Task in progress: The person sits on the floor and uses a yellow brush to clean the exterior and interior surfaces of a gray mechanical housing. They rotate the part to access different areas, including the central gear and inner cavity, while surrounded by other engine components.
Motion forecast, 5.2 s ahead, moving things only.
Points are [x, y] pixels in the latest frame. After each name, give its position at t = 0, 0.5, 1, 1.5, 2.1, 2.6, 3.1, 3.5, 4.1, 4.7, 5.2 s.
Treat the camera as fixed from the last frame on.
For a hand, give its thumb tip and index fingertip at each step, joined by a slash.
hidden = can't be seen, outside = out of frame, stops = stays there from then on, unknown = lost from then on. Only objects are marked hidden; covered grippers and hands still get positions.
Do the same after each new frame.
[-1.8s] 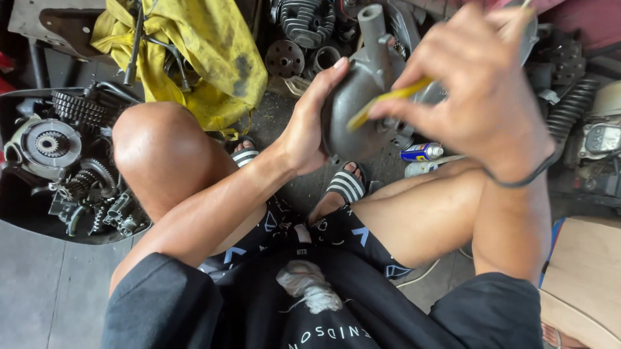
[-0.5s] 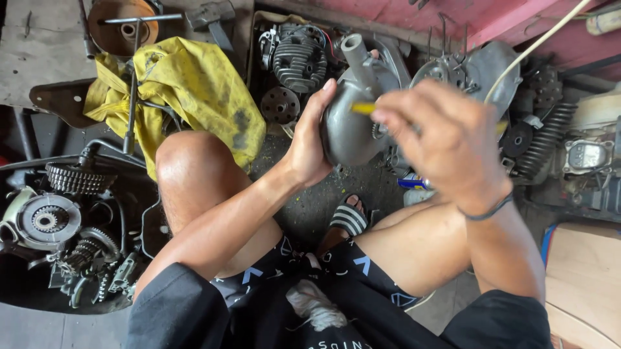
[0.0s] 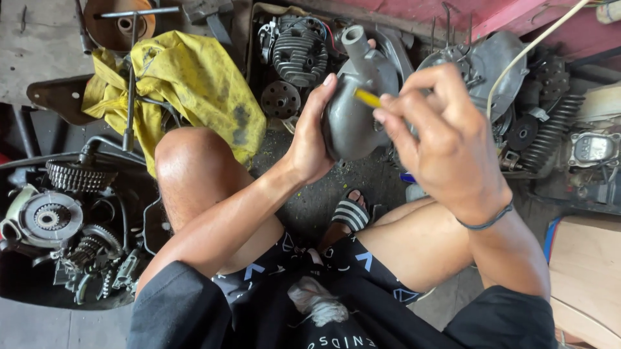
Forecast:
round gray metal housing cover: [361, 105] [364, 106] [357, 100] [352, 92] [343, 86] [340, 85] [337, 82] [336, 83] [338, 83] [340, 87] [343, 87]
yellow brush: [388, 109] [391, 106] [375, 128] [363, 140] [375, 129] [376, 131] [367, 142] [366, 145] [356, 151] [363, 138] [356, 150]
left hand: [331, 77]/[372, 82] [334, 79]/[374, 87] [317, 71]/[364, 79] [305, 70]/[356, 74] [283, 66]/[341, 62] [274, 67]/[334, 57] [267, 64]/[326, 52] [266, 64]/[325, 42] [273, 65]/[333, 49] [276, 71]/[336, 66] [282, 72]/[340, 68]
right hand: [382, 110]/[393, 107] [389, 106]/[403, 109] [370, 130]/[378, 133] [351, 143]/[371, 145] [371, 129]/[380, 131] [370, 131]/[385, 136] [357, 140]/[385, 156] [356, 146]/[382, 159] [350, 151]/[363, 157] [356, 139]/[377, 149] [346, 153]/[364, 157]

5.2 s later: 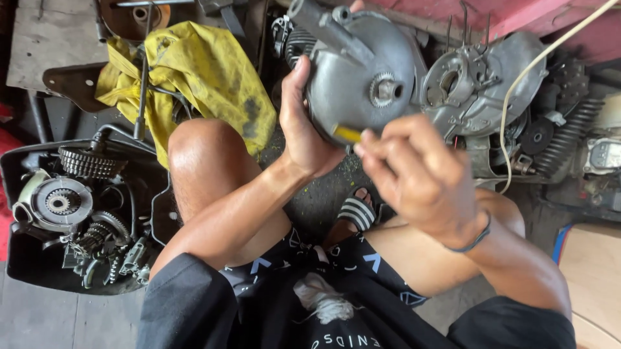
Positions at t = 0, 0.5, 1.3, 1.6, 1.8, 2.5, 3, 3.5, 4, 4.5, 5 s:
round gray metal housing cover: [360, 78] [365, 78] [373, 91] [373, 91] [372, 88] [352, 70] [349, 68] [344, 62] [346, 63] [349, 69] [349, 68]
yellow brush: [371, 143] [370, 144] [382, 134] [402, 118] [387, 134] [377, 144] [377, 146] [392, 139] [409, 125] [434, 112] [431, 115]
left hand: [299, 60]/[358, 58] [307, 60]/[362, 53] [327, 77]/[375, 81] [329, 77]/[373, 82] [323, 75]/[375, 79] [289, 52]/outside [280, 39]/outside [272, 36]/outside [270, 36]/outside [269, 42]/outside [265, 42]/outside
right hand: [360, 146]/[378, 151] [361, 145]/[373, 149] [373, 139]/[385, 138] [395, 115]/[408, 123] [376, 135]/[392, 137] [366, 147]/[384, 151] [363, 151]/[384, 154] [384, 139]/[399, 145] [399, 127]/[414, 137] [426, 114]/[439, 120] [422, 117]/[437, 125]

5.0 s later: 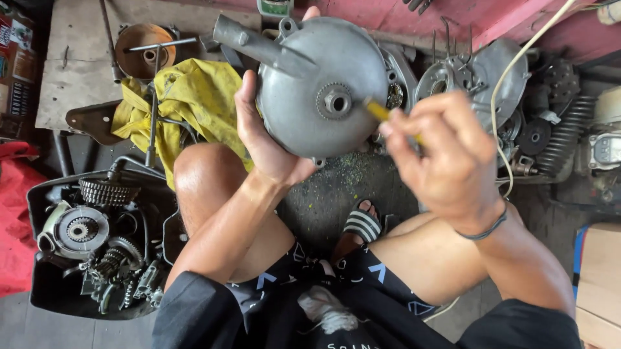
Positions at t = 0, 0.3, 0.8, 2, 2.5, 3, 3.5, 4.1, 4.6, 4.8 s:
round gray metal housing cover: [322, 88] [327, 86] [326, 93] [343, 112] [351, 117] [360, 127] [361, 124] [358, 126] [351, 131] [360, 150]
yellow brush: [398, 122] [410, 115] [405, 125] [410, 137] [411, 134] [428, 131] [431, 123] [441, 135] [449, 138] [444, 145]
left hand: [245, 73]/[309, 23] [247, 71]/[314, 36] [247, 77]/[321, 40] [274, 89]/[343, 80] [290, 96]/[353, 94] [315, 112]/[371, 89] [322, 116]/[382, 79] [302, 105]/[354, 109] [297, 94]/[357, 105] [324, 111]/[370, 128]
right hand: [389, 125]/[406, 131] [404, 112]/[413, 116] [399, 126]/[413, 132] [403, 140]/[416, 140] [403, 139]/[418, 140] [415, 128]/[429, 128] [423, 113]/[432, 119] [423, 129]/[432, 131] [426, 131]/[438, 132] [423, 137]/[434, 139]

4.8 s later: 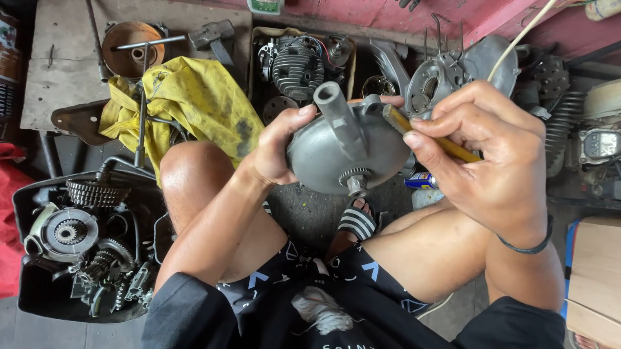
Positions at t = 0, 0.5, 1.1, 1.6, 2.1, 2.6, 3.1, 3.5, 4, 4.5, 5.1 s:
round gray metal housing cover: [347, 145] [335, 125] [341, 130] [322, 91] [314, 85] [312, 87] [306, 85] [307, 82] [310, 85] [314, 90] [321, 90]
yellow brush: [430, 139] [443, 131] [438, 126] [381, 129] [382, 111] [341, 148] [352, 139] [356, 137] [366, 135] [388, 110] [392, 109]
left hand: [310, 107]/[358, 124] [279, 88]/[339, 103] [287, 84]/[372, 76] [255, 61]/[324, 25] [245, 67]/[304, 28] [242, 72]/[299, 49] [234, 70]/[290, 30] [226, 65]/[294, 17] [227, 64]/[302, 14] [232, 71]/[305, 20] [241, 68]/[315, 18]
right hand: [408, 131]/[420, 133] [419, 135]/[427, 128] [413, 126]/[431, 127] [370, 128]/[378, 133] [376, 110]/[384, 111] [329, 152]/[346, 151] [341, 141]/[357, 145] [346, 141]/[355, 142] [356, 135]/[369, 143] [384, 108]/[390, 111] [385, 108]/[396, 113]

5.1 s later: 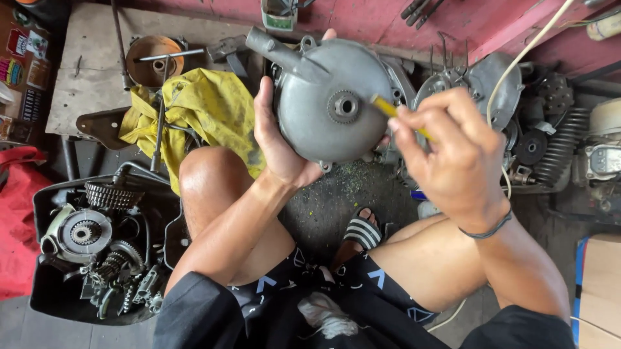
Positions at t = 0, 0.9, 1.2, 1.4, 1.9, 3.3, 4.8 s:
yellow brush: [403, 118] [404, 119] [408, 118] [376, 151] [393, 135] stops
right hand: [396, 117]/[406, 122] [400, 118]/[408, 122] [405, 116]/[411, 120] [368, 152]/[386, 159] [386, 136]/[393, 143] [380, 139]/[389, 143] [384, 134]/[400, 143]

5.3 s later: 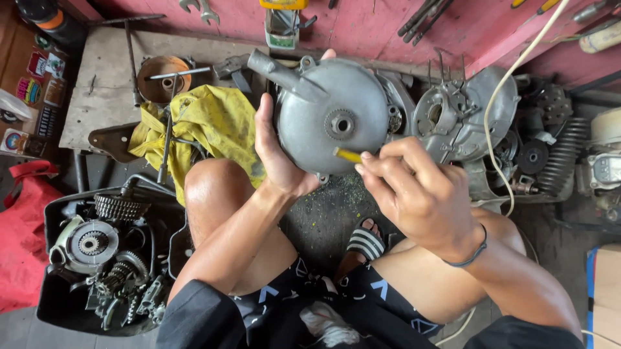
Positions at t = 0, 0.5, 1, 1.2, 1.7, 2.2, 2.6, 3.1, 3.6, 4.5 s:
round gray metal housing cover: [333, 116] [330, 115] [332, 115] [331, 116] [329, 116] [336, 123] [356, 144] [359, 150] [355, 143] [354, 138]
yellow brush: [369, 163] [395, 134] [382, 145] [366, 166] [388, 143] [411, 130] [410, 141] [411, 143] [409, 139] [421, 128]
left hand: [266, 94]/[329, 55] [261, 96]/[326, 55] [265, 97]/[326, 57] [263, 95]/[330, 57] [258, 96]/[325, 57] [265, 99]/[341, 60] [302, 113]/[367, 123] [309, 108]/[378, 105] [299, 110]/[369, 104] [296, 109]/[371, 81]
right hand: [363, 163]/[377, 171] [388, 136]/[400, 142] [375, 147]/[386, 153] [361, 167]/[374, 172] [382, 144]/[390, 152] [404, 126]/[413, 133] [399, 141]/[413, 147] [400, 143]/[416, 149] [398, 139]/[411, 144] [412, 122]/[420, 127]

